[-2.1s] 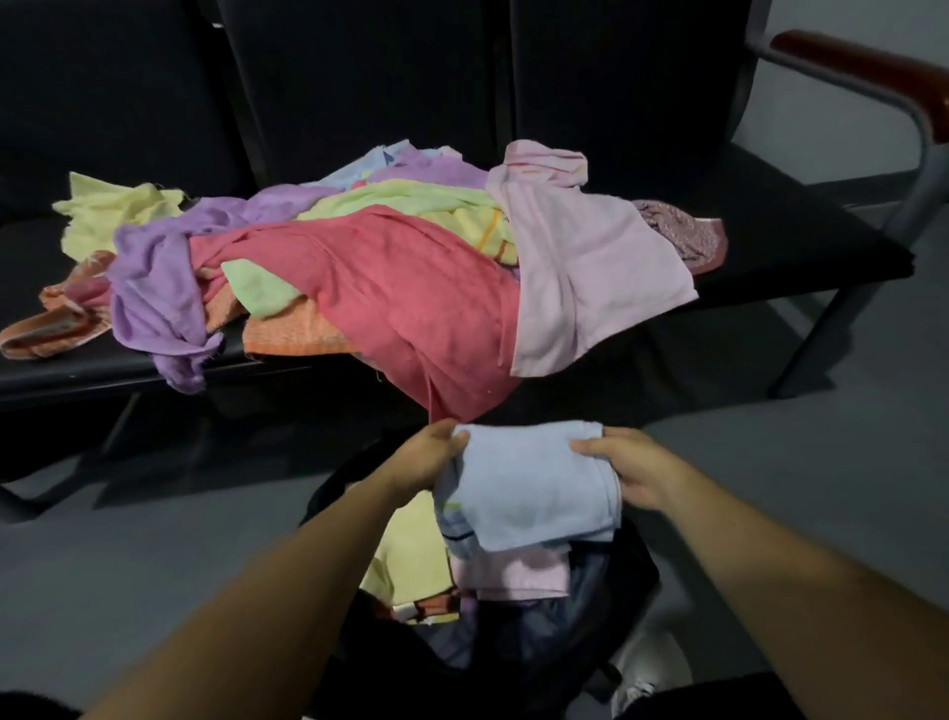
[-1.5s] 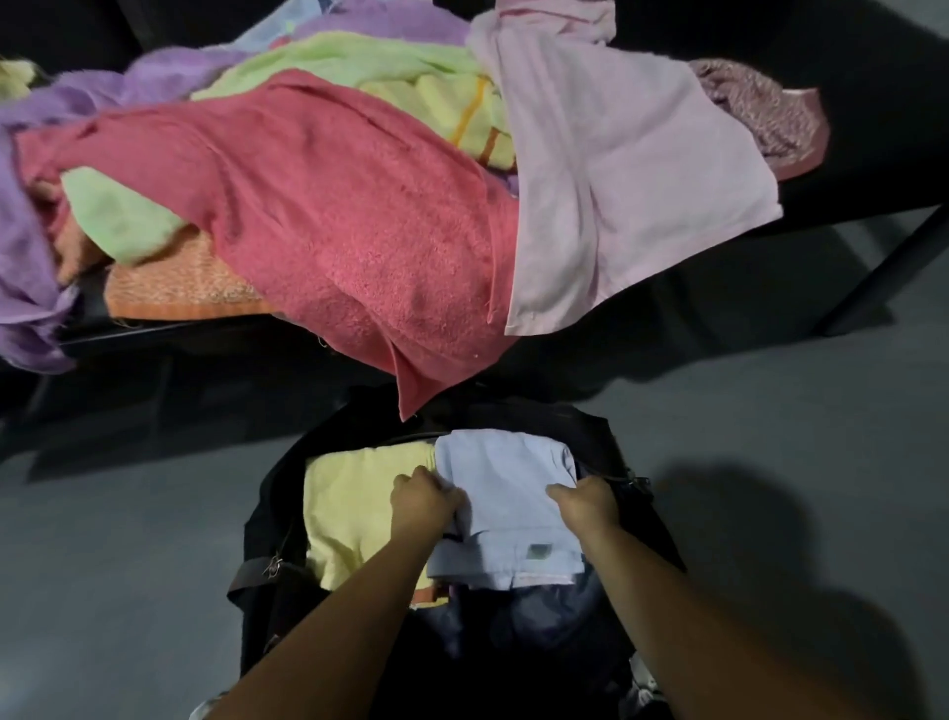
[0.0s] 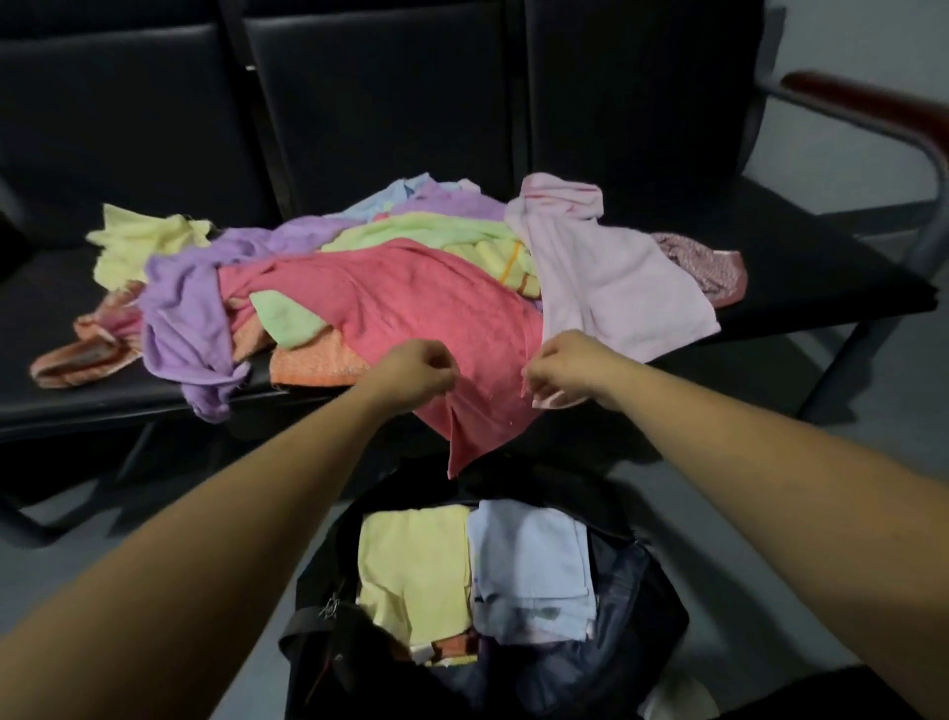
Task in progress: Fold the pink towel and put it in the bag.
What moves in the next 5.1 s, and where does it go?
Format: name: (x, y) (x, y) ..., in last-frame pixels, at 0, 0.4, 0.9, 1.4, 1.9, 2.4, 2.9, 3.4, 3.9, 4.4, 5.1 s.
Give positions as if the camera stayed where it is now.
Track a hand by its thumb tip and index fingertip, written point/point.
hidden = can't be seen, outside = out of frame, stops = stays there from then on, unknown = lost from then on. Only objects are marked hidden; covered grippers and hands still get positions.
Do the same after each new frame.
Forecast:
light pink striped towel: (608, 285) (608, 285) (603, 275) (559, 273) (527, 51) (468, 292) (342, 315) (530, 299) (444, 375) (438, 367) (468, 290)
left hand: (448, 378)/(455, 380) (406, 354)/(400, 317) (406, 353)/(402, 317) (584, 263)/(567, 254) outside outside outside (165, 71)/(186, 95) outside (309, 44)/(305, 134) outside
right hand: (529, 376)/(529, 386) (518, 323)/(550, 306) (537, 298)/(561, 305) (582, 120)/(589, 144) outside outside outside outside outside outside outside

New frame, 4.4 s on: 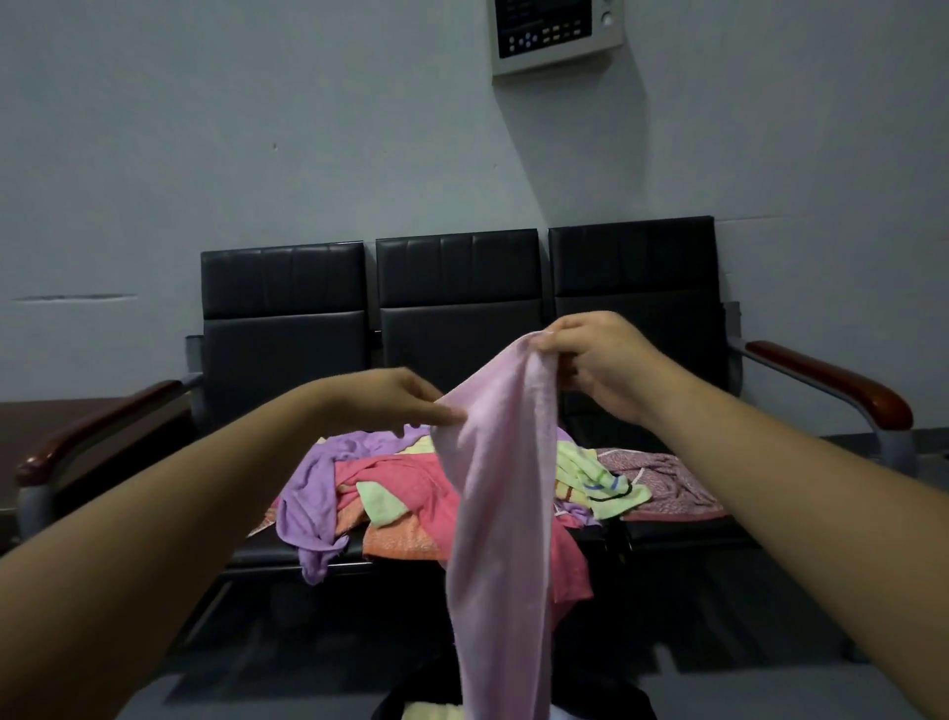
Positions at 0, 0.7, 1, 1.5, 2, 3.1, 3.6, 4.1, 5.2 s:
light pink striped towel: (501, 534) (514, 499) (512, 496) (527, 486) (498, 527) (489, 512) (498, 545) (498, 518) (511, 495)
left hand: (465, 413)/(455, 435) (457, 349)/(456, 355) (449, 315)/(451, 325) (494, 473)/(502, 456) (493, 374)/(501, 377) (457, 394)/(478, 406) (441, 423)/(446, 425) (448, 410)/(452, 403) (457, 400)/(451, 383)
right hand: (531, 346)/(529, 353) (567, 331)/(564, 326) (551, 299)/(553, 300) (540, 261)/(540, 260) (551, 366)/(527, 419) (532, 413)/(516, 440) (521, 424)/(524, 421) (546, 415)/(542, 415) (541, 394)/(541, 382)

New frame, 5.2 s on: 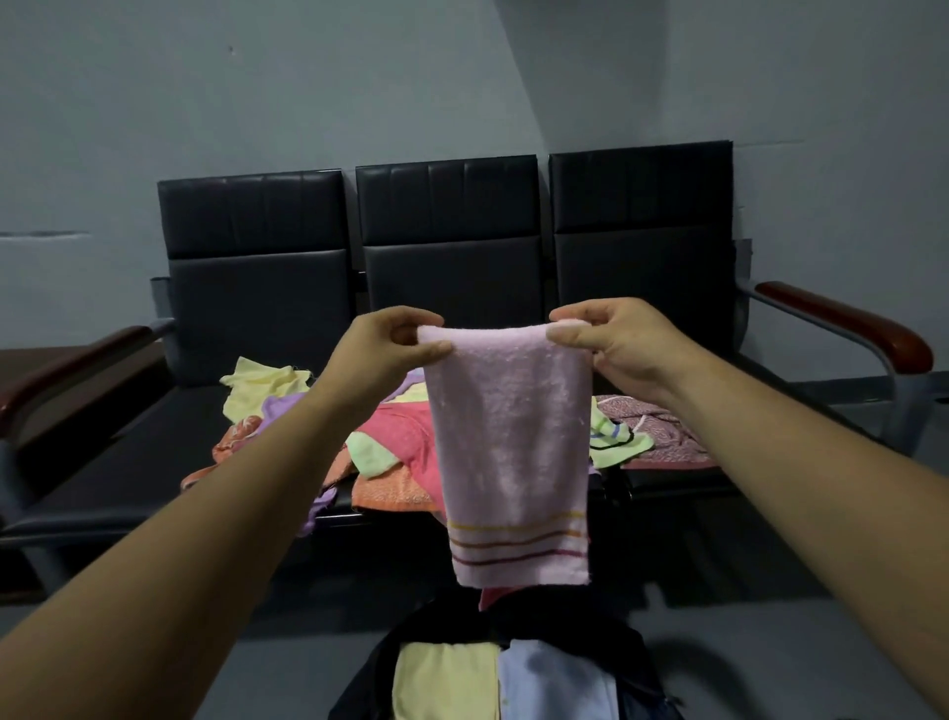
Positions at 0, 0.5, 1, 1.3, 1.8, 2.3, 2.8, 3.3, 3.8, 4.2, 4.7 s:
light pink striped towel: (512, 450) (515, 435) (538, 485) (506, 487) (501, 486) (497, 497) (517, 497) (542, 528) (562, 693) (561, 707) (558, 707)
left hand: (449, 344)/(442, 324) (441, 329)/(443, 350) (494, 447)/(510, 440) (476, 404)/(495, 438) (463, 446)/(469, 429) (459, 431)/(459, 433) (476, 468)/(464, 427) (494, 481)/(486, 497) (515, 614)/(508, 630) (529, 686)/(507, 687) (520, 687)/(504, 690)
right hand: (547, 336)/(546, 323) (552, 313)/(558, 319) (557, 312)/(558, 316) (574, 374)/(540, 399) (531, 421)/(522, 407) (546, 450)/(530, 441) (549, 455)/(558, 419) (582, 484)/(578, 481) (595, 646)/(599, 651) (592, 689)/(605, 697) (604, 699)/(616, 707)

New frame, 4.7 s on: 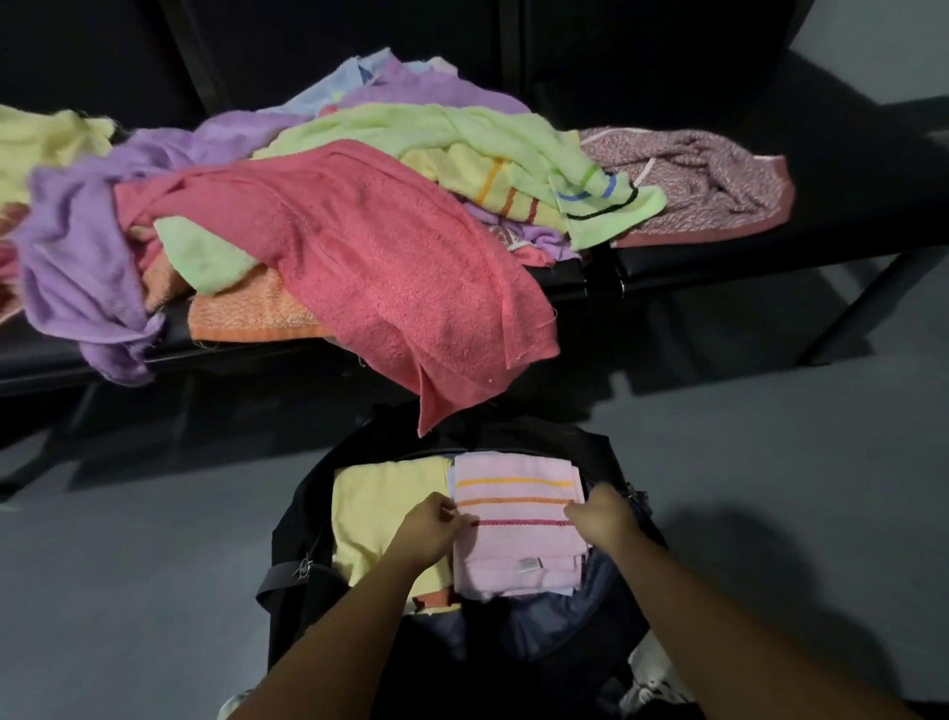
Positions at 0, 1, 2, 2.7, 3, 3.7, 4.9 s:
light pink striped towel: (516, 520) (538, 532) stops
coral pink towel: (385, 267) (395, 269) (224, 366) (414, 406) (342, 414) (349, 449) (405, 446)
left hand: (473, 510)/(456, 511) (353, 259)/(322, 273) outside unknown
right hand: (566, 510)/(579, 516) (466, 235)/(476, 235) (246, 166)/(168, 47) (197, 166)/(215, 165) outside outside outside

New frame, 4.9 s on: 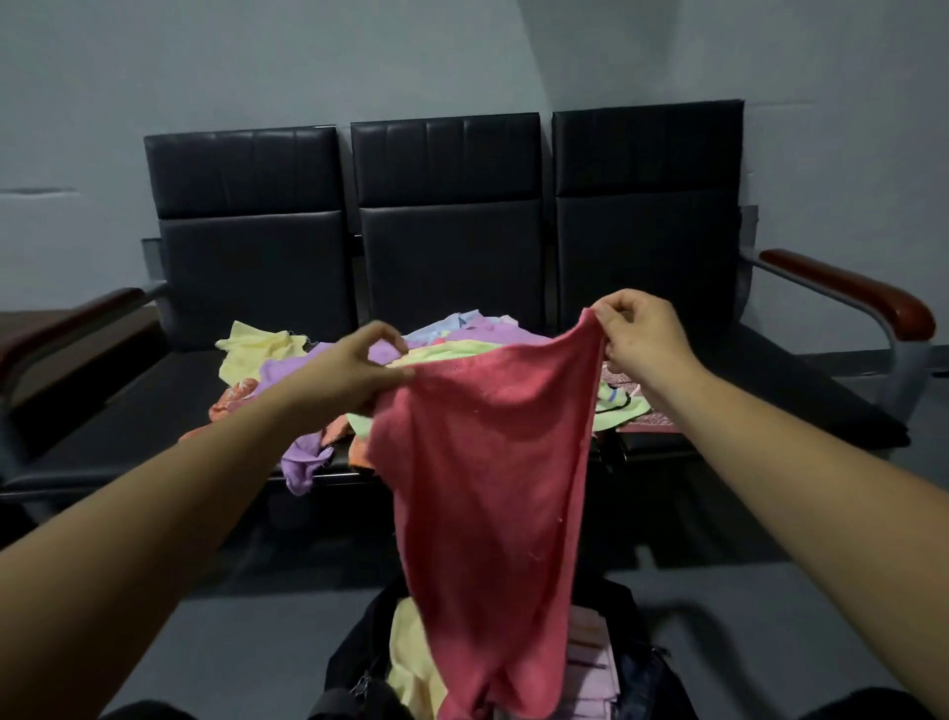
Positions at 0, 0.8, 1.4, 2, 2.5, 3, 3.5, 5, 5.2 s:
coral pink towel: (492, 512) (495, 525) (500, 517) (493, 443) (497, 414) (521, 445) (482, 484) (453, 483) (463, 466)
left hand: (418, 369)/(408, 365) (469, 334)/(460, 351) (448, 371)/(412, 377) (423, 254)/(421, 238) (419, 245)/(423, 251) (506, 434)/(504, 417) (458, 386)/(477, 381) (431, 371)/(437, 361) (434, 410)/(442, 387)
right hand: (598, 307)/(585, 318) (498, 361)/(498, 373) (545, 379)/(556, 372) (557, 250)/(556, 239) (547, 194)/(542, 199) (527, 245)/(521, 250) (526, 329)/(512, 346) (482, 410)/(471, 405) (504, 376)/(496, 371)

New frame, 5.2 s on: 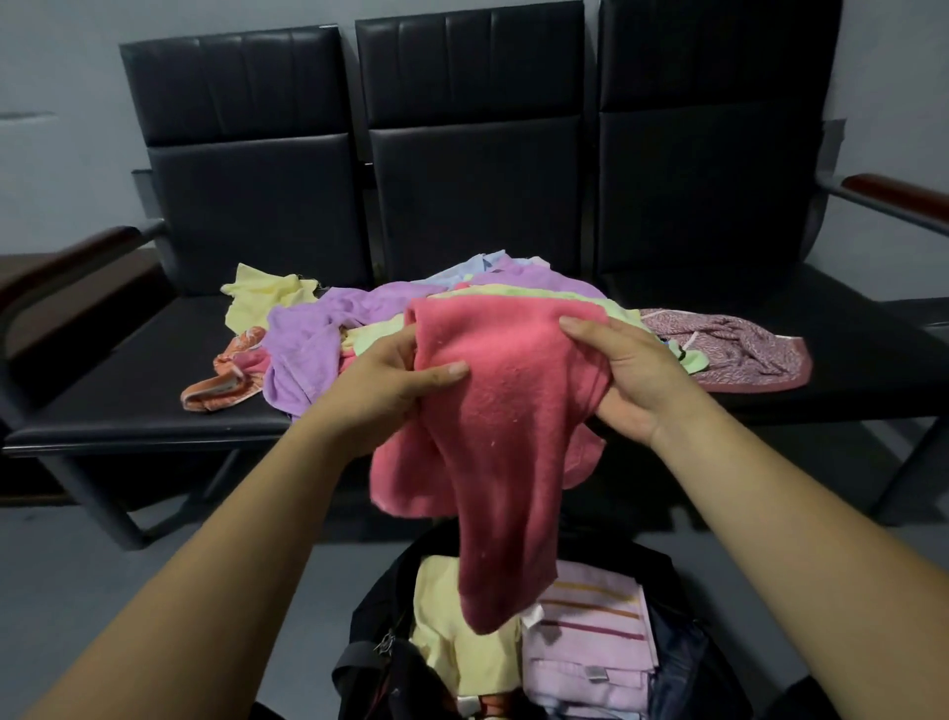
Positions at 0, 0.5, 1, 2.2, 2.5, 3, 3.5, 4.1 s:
coral pink towel: (501, 438) (521, 443) (517, 440) (521, 444) (510, 412) (528, 461) (535, 419) (486, 423)
left hand: (468, 370)/(476, 341) (457, 339)/(468, 342) (447, 336)/(455, 313) (440, 346)/(438, 327) (433, 326)/(435, 310) (495, 358)/(475, 318) (473, 348)/(500, 350) (461, 352)/(471, 340)
right hand: (555, 328)/(541, 321) (575, 330)/(561, 319) (579, 318)/(555, 310) (581, 338)/(570, 332) (586, 314)/(587, 307) (518, 361)/(538, 289) (566, 340)/(559, 336) (519, 402)/(508, 403)

